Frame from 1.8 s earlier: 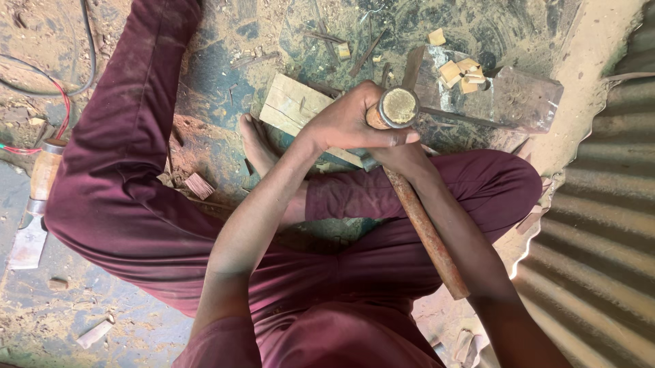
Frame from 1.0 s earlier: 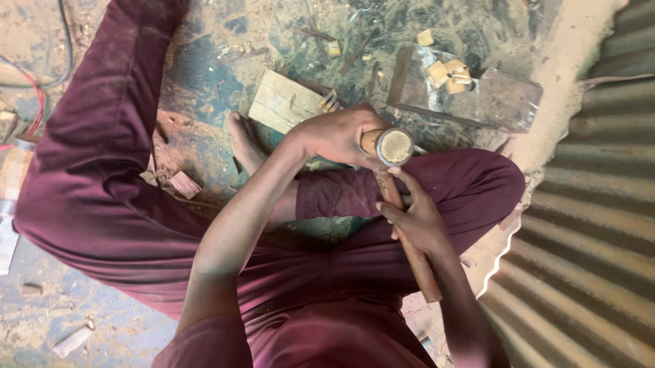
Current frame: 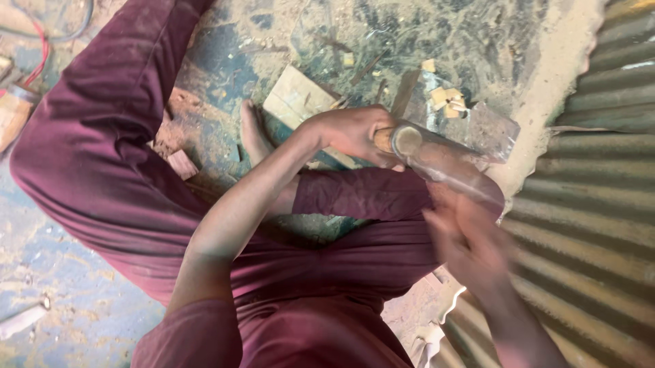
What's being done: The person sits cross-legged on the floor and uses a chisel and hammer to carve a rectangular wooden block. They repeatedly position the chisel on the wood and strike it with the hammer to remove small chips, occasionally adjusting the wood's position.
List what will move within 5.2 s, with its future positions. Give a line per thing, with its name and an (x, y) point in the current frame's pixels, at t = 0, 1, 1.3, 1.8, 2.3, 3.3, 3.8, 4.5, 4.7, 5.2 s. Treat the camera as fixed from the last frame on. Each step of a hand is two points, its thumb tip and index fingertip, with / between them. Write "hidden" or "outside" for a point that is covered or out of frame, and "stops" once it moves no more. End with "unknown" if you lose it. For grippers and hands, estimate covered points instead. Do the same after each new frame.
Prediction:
wooden-handled chisel with metal ring: (381, 140) (377, 148) (371, 147) (374, 152) (371, 146) (380, 140) (369, 114) (342, 97) (320, 81) (313, 74)
ball-peen hammer with wooden handle: (466, 210) (530, 236) (534, 228) (577, 280) (478, 205) (497, 206) (476, 183) (380, 189) stops
left hand: (392, 174)/(392, 157) (389, 178)/(382, 165) (385, 181)/(388, 163) (389, 184)/(385, 168) (386, 180)/(387, 162) (388, 174)/(386, 153) (394, 142)/(394, 124) (375, 93)/(360, 105) (351, 70)/(351, 85) (338, 51)/(339, 66)
right hand: (435, 218)/(463, 185) (460, 228)/(480, 205) (545, 253)/(526, 261) (532, 269)/(531, 241) (461, 236)/(476, 206) (462, 212)/(480, 177) (462, 189)/(500, 152) (368, 179)/(385, 148) stops

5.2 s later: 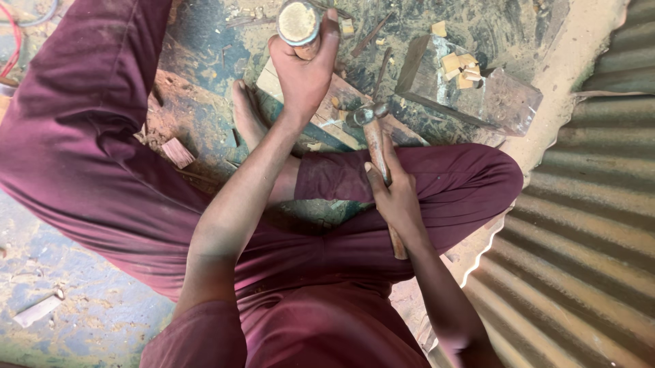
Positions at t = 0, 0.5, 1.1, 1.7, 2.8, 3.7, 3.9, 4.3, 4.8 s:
wooden-handled chisel with metal ring: (306, 49) (238, 21) outside (209, 1) (226, 4) (230, 11) (222, 5) (237, 2) (231, 2)
ball-peen hammer with wooden handle: (383, 176) (398, 193) stops
small pale square wood chip: (347, 27) (347, 27) (345, 2) (379, 34) (364, 11) (445, 51) (463, 60) (500, 78) (493, 89)
left hand: (334, 21)/(336, 38) outside/(260, 8) outside outside outside outside outside/(224, 0) outside outside
right hand: (368, 167)/(386, 128) (405, 155)/(405, 164) (336, 50)/(308, 27) (358, 52)/(354, 33) (343, 37)/(348, 18) (428, 24)/(443, 18) outside/(485, 10) (463, 103)/(474, 89) (487, 108)/(490, 93)

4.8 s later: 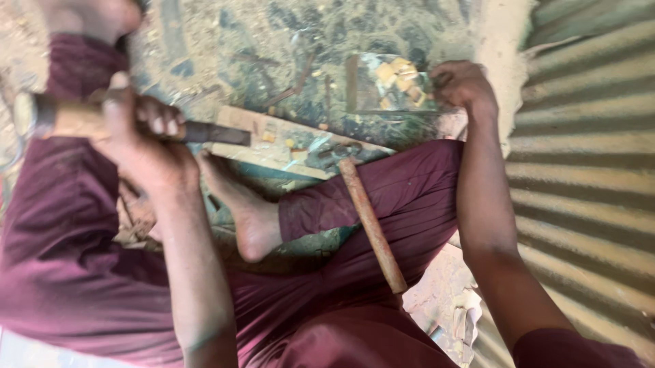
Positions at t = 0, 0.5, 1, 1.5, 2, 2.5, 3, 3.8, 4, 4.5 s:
wooden-handled chisel with metal ring: (133, 124) (139, 138) (148, 127) (142, 135) (123, 137) (134, 138) (139, 135) (137, 137) (128, 134) (117, 137)
small brownish wood chip: (276, 110) hidden hidden hidden (459, 103) (445, 86) (440, 98) (440, 104) (436, 102) (431, 102)
left hand: (120, 93)/(128, 111) (126, 113)/(122, 117) (136, 88)/(134, 107) (129, 102)/(128, 107) (107, 98)/(116, 130) (116, 102)/(121, 128) (137, 99)/(130, 111) (127, 100)/(125, 117) (118, 99)/(122, 123) (108, 100)/(121, 136)
right hand: (436, 95)/(433, 79) (300, 122)/(288, 118) (282, 118)/(274, 119) (269, 94)/(269, 113) (454, 97)/(456, 99) (431, 90)/(432, 67) (428, 105)/(435, 95) (435, 105)/(435, 97) (436, 108)/(435, 98) (442, 101)/(439, 97)

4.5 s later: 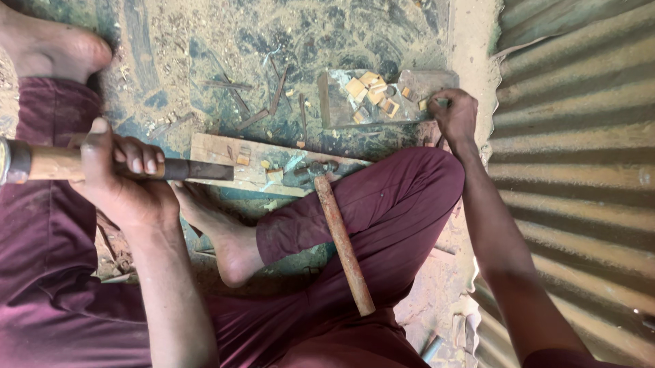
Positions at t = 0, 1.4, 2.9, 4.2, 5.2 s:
wooden-handled chisel with metal ring: (111, 167) (107, 172) (114, 172) (152, 168) (227, 153)
small yellowish wood block: (274, 176) (267, 143) (256, 161) (252, 173) (261, 171)
left hand: (100, 132)/(115, 165) (105, 136)/(110, 156) (111, 144)/(121, 153) (160, 137)/(161, 149) (249, 127)/(250, 145)
right hand: (434, 103)/(430, 100) (283, 139)/(281, 133) (280, 162)/(272, 150) (277, 176)/(268, 157) (278, 181)/(272, 152)

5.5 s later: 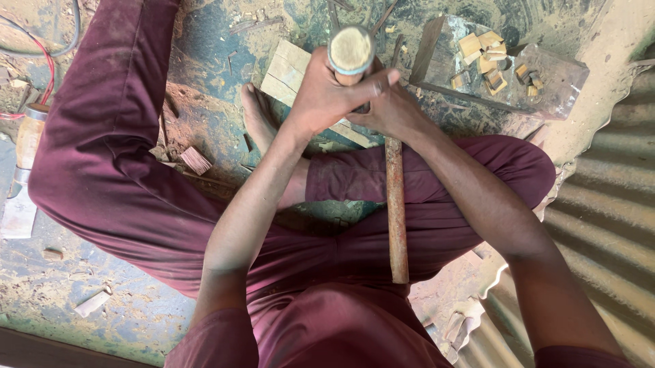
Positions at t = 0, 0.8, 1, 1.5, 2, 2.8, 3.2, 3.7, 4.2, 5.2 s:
wooden-handled chisel with metal ring: (350, 77) (361, 59) (357, 72) (374, 75) (379, 74) (389, 87) (388, 84) stops
ball-peen hammer with wooden handle: (396, 202) (396, 202) (396, 202) (396, 202) (402, 203) (499, 141) (623, 228) (644, 241) (601, 206) (623, 211)
left hand: (393, 81)/(376, 80) (398, 49)/(387, 58) (399, 67)/(392, 61) (411, 92)/(405, 79) (411, 98)/(406, 86) (406, 111)/(409, 95) (411, 109)/(417, 86) (406, 108)/(404, 95) (406, 112)/(404, 97) (412, 108)/(411, 91)
right hand: (347, 119)/(352, 77) (346, 121)/(352, 87) (347, 121)/(352, 82) (371, 116)/(391, 98) (375, 161)/(394, 156) (501, 148)/(512, 127) (508, 185)/(538, 150) (515, 182)/(531, 149) (483, 146)/(502, 95) (481, 159)/(499, 110)

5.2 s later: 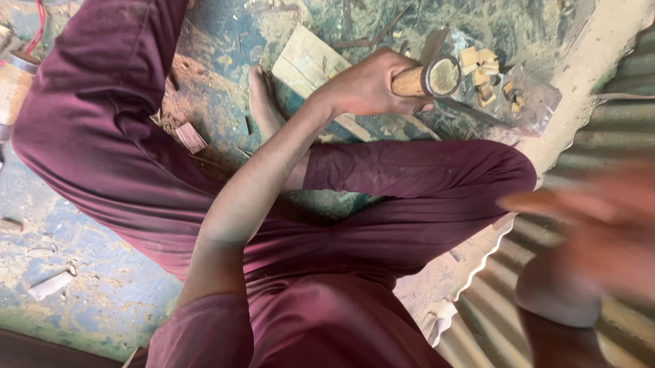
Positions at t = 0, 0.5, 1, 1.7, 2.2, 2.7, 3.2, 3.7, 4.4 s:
wooden-handled chisel with metal ring: (405, 84) (402, 86) (392, 81) (262, 29) (79, 44) (103, 55) (122, 23) (151, 40) (187, 42)
ball-peen hammer with wooden handle: (609, 210) (633, 223) (481, 112) (403, 196) stops
small yellowish wood block: hidden hidden hidden (362, 108) (384, 87) hidden hidden hidden hidden
small tan wood offcut: hidden hidden hidden hidden hidden hidden hidden (269, 40) (272, 10)
left hand: (425, 113)/(424, 98) (422, 115)/(421, 99) (414, 107)/(411, 88) (302, 16)/(298, 27) (74, 1)/(87, 23) (50, 37)/(88, 66) (132, 5)/(142, 38) outside/(142, 39) (180, 5)/(187, 40)
right hand: (496, 157)/(515, 115) (517, 171)/(548, 132) (470, 113)/(492, 57) (393, 137)/(393, 113) (387, 68)/(375, 77) outside outside (350, 38)/(344, 42) (268, 25)/(267, 24)

